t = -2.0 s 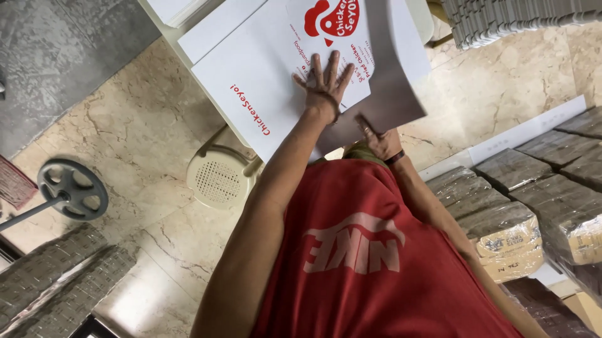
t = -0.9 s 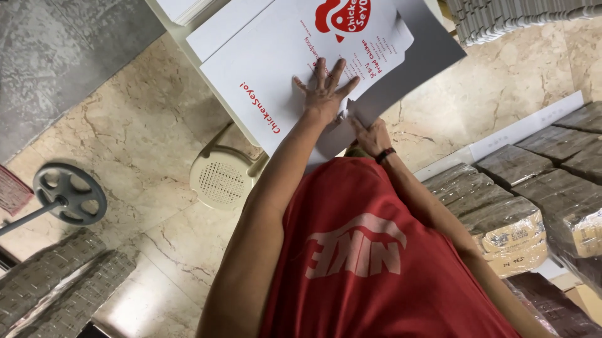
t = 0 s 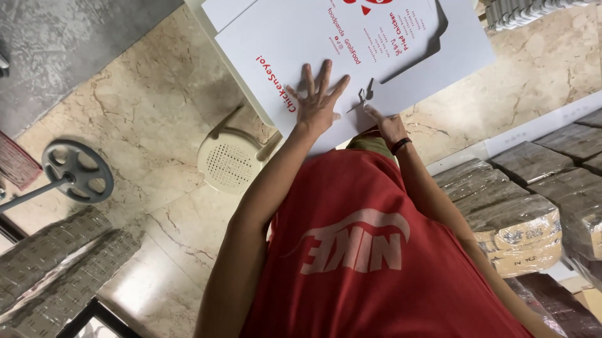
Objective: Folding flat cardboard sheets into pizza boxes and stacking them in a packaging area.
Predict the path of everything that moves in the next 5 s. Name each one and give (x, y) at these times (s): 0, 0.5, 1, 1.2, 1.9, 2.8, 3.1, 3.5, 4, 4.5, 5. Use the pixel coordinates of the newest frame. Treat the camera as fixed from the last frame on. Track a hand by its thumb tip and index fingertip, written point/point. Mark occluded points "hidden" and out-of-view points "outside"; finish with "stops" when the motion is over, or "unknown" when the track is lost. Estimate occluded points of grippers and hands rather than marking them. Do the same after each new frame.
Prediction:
white printed cardboard box blank: (334, 42) (335, 47) (338, 46) (338, 47) (337, 46) (348, 53) (321, 93) (347, 96) (352, 83) (341, 49) (336, 47)
white cardboard offcut frame: (447, 66) (452, 70) (431, 76) (445, 71) (438, 75) (453, 53) (369, 10) (333, 18) (329, 16) outside outside
left hand: (338, 116)/(348, 76) (332, 116)/(344, 79) (310, 114)/(344, 82) (302, 110)/(343, 82) (304, 111)/(343, 81) (284, 62)/(266, 45) (298, 150)/(286, 149) (385, 150)/(395, 150) (284, 167)/(267, 162) (286, 131)/(262, 124) (408, 50)/(393, 6)
right hand: (368, 104)/(368, 102) (358, 118)/(360, 111) (343, 129)/(346, 123) (344, 129)/(346, 125) (346, 123)/(347, 115) (372, 121)/(385, 127) (388, 81)/(390, 72) (457, 74)/(464, 65) (435, 71)/(443, 51) outside outside

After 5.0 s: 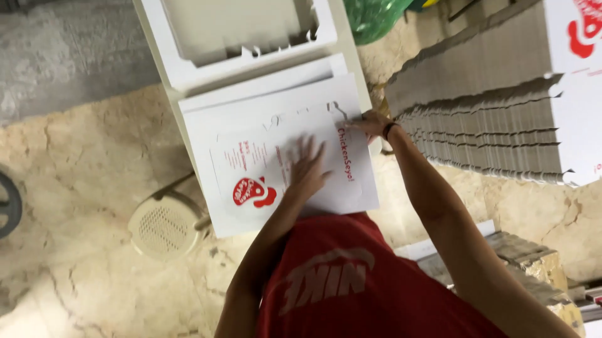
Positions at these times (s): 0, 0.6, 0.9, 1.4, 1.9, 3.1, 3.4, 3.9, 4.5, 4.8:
white printed cardboard box blank: (280, 158) (285, 158) (285, 158) (283, 156) (283, 158) (288, 154) (288, 153) (292, 153) (285, 153) (288, 158)
white cardboard offcut frame: (268, 101) (272, 106) (274, 105) (276, 104) (272, 106) (242, 115) (242, 113) (268, 104) (251, 109) (256, 110)
left hand: (330, 175)/(322, 144) (350, 157)/(343, 132) (344, 154)/(341, 134) (349, 165)/(347, 139) (348, 168)/(343, 137) (351, 182)/(348, 145) (354, 189)/(350, 146) (344, 188)/(349, 153) (338, 191)/(350, 154) (344, 189)/(348, 154)
right hand: (355, 118)/(360, 125) (352, 135)/(356, 137) (347, 141)/(360, 143) (357, 153)/(364, 159) (353, 158)/(366, 162) (372, 174)/(373, 184) (363, 185)/(367, 200) (359, 187)/(354, 201) (347, 197)/(354, 209) (357, 192)/(353, 199)

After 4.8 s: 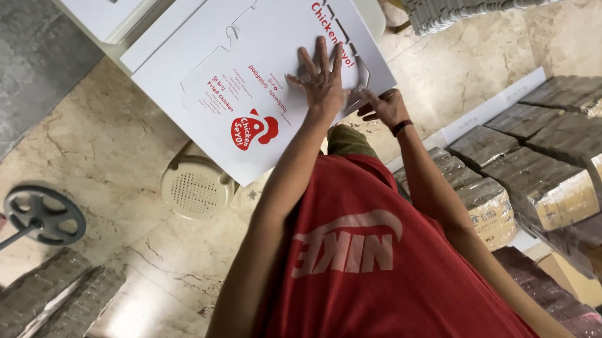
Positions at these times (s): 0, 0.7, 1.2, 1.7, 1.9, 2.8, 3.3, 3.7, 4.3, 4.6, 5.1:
white cardboard offcut frame: (202, 33) (190, 48) (183, 53) (172, 70) (166, 71) (170, 69) (203, 32) (222, 11) (221, 12) (219, 6) outside
left hand: (346, 95)/(338, 48) (321, 110)/(321, 65) (319, 112)/(313, 73) (301, 130)/(289, 86) (300, 131)/(288, 87) (283, 123)/(288, 76) (289, 118)/(277, 84) (237, 159)/(202, 163) (236, 156)/(216, 161) (233, 154)/(212, 158) (187, 136)/(155, 141)
right hand: (360, 94)/(360, 103) (345, 104)/(349, 118) (344, 104)/(343, 117) (311, 126)/(311, 134) (309, 128)/(310, 139) (309, 128)/(321, 142) (303, 129)/(305, 147) (355, 69)/(366, 51) (342, 41)/(365, 23) (340, 35)/(357, 9) outside

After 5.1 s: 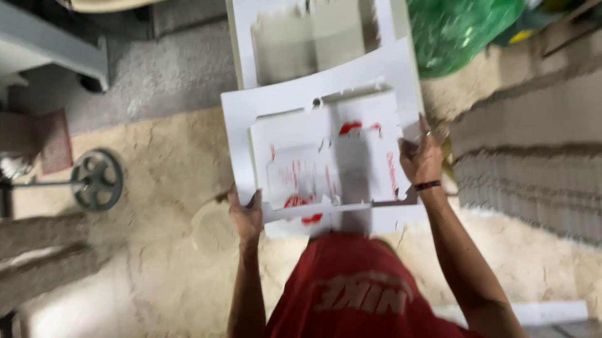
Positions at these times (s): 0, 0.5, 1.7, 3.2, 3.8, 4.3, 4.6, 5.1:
white printed cardboard box blank: (334, 183) (334, 183) (334, 183) (356, 195) outside outside outside outside
white cardboard offcut frame: (320, 89) (306, 13) (311, 31) (307, 43) stops
left hand: (259, 189)/(237, 181) (244, 70)/(221, 59) (272, 104)/(273, 94) (303, 173)/(300, 153) outside outside outside (588, 44)/(576, 8)
right hand: (403, 142)/(422, 116) (398, 10)/outside (368, 85)/(369, 81) (436, 208)/(437, 205) outside outside outside outside

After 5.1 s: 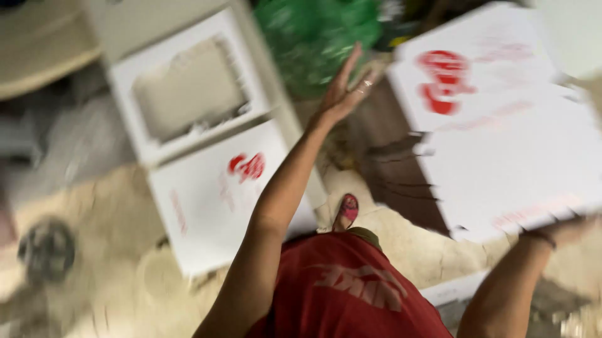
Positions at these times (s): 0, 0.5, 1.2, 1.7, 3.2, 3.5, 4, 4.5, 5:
white printed cardboard sheet: (226, 197) (218, 199) (209, 205) (204, 205) (209, 202) (211, 203) (208, 199) (205, 208) (209, 213)
left hand: (370, 78)/(358, 49) (196, 206)/(178, 196) (178, 184)/(164, 170) (173, 184)/(157, 173) (169, 174)/(170, 166) (170, 175)/(171, 167) (200, 159)/(203, 151) (223, 151)/(231, 145) (166, 246)/(156, 241)
right hand: (592, 208)/(578, 182) (351, 237)/(350, 243) (307, 217)/(318, 213) (308, 218)/(319, 214) (311, 220)/(316, 211) (310, 221)/(316, 211) (308, 221)/(318, 211) (286, 235)/(300, 237) (284, 238)/(290, 238)

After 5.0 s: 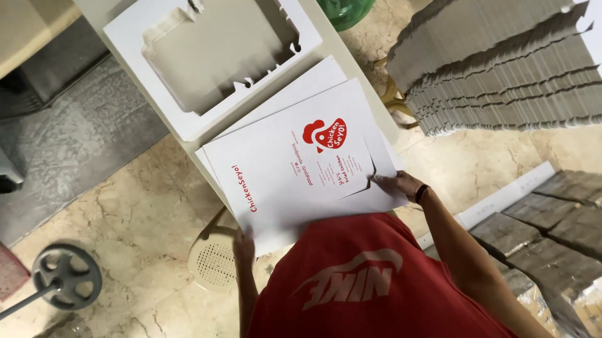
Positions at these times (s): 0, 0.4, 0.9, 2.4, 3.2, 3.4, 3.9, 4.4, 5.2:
white printed cardboard sheet: (301, 167) (307, 165) (302, 172) (307, 167) (312, 165) (311, 167) (314, 164) stops
left hand: (252, 218)/(233, 218) (288, 223)/(256, 217) (349, 157)/(352, 120) (333, 160)/(309, 126) (325, 207)/(340, 172) (326, 201)/(340, 169) (326, 204)/(342, 170) (331, 206)/(343, 170) (330, 193)/(349, 167)
right hand: (378, 178)/(378, 178) (382, 171)/(385, 170) (372, 164)/(378, 167) (356, 102)/(363, 102) (366, 192)/(369, 187) (360, 203)/(360, 195) (362, 196)/(365, 189) (361, 204)/(361, 199) (348, 199)/(363, 219)

